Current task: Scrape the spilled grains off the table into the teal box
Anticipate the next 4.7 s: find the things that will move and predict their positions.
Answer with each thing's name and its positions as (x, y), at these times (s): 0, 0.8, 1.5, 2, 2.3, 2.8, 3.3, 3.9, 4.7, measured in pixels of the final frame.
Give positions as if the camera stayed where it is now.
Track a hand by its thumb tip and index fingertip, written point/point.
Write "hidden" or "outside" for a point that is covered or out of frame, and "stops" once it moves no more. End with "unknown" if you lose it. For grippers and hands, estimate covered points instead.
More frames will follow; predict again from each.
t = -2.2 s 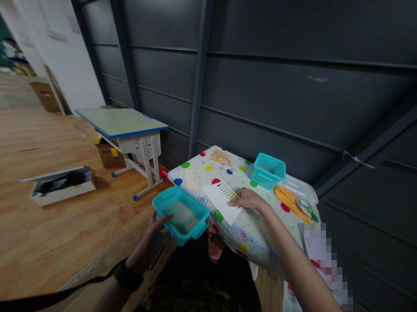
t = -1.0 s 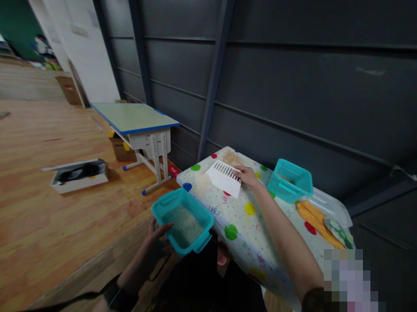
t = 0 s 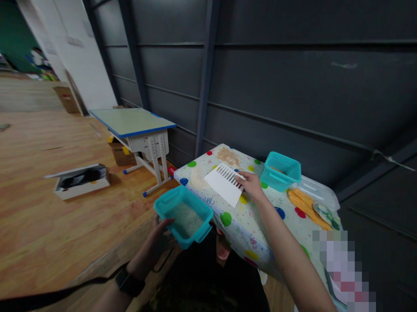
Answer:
white slotted scraper: (225, 184) (217, 198) (223, 188) (227, 188) (221, 196) (223, 195) (223, 184) (219, 186) (212, 193)
right hand: (233, 176)/(233, 174) (225, 190)/(228, 186) (230, 183)/(234, 180) (234, 183)/(238, 179) (228, 189)/(234, 185) (232, 190)/(237, 185) (230, 178)/(236, 178) (227, 180)/(232, 179) (221, 186)/(227, 184)

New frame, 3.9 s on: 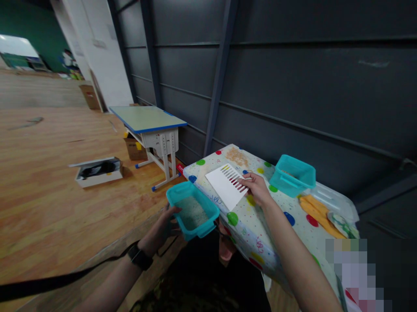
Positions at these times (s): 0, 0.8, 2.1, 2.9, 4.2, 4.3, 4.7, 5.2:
teal box with white rice: (192, 210) (192, 209) (189, 205) stops
white slotted scraper: (227, 185) (220, 192) (219, 187) (218, 153) (210, 166) (209, 166) (212, 168) (208, 170)
left hand: (183, 208)/(181, 204) (182, 208)/(180, 203) (178, 204)/(178, 200) (175, 202)/(173, 197) stops
right hand: (236, 180)/(241, 180) (229, 185)/(235, 184) (228, 181)/(232, 181) (231, 151)/(229, 150) (223, 163)/(216, 162) (224, 164)/(216, 163) (226, 163)/(218, 162) (224, 166)/(214, 166)

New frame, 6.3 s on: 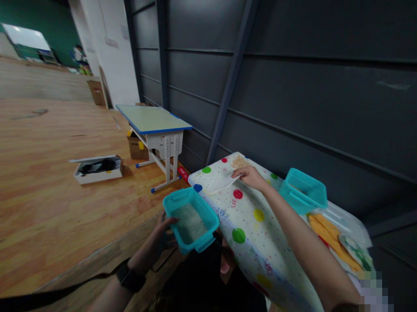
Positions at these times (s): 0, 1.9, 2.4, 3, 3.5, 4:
white slotted scraper: (223, 186) (236, 192) (227, 195) (230, 195) (229, 196) (239, 187)
right hand: (241, 180)/(232, 180) (246, 187)/(241, 184) (239, 191)/(234, 188) (241, 191)/(236, 188) (239, 192)/(235, 187) (248, 183)/(245, 178)

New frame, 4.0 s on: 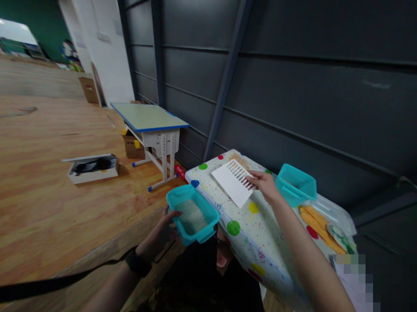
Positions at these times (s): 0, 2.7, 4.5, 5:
white slotted scraper: (235, 182) (221, 189) (234, 179) (228, 183)
right hand: (243, 178)/(240, 173) (230, 182)/(227, 179) (244, 174)/(242, 171) (238, 176)/(236, 173)

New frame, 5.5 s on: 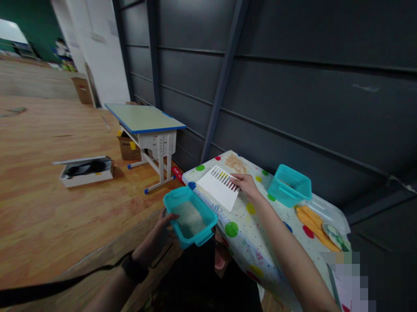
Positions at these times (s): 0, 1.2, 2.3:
teal box with white rice: hidden (190, 216) (179, 218)

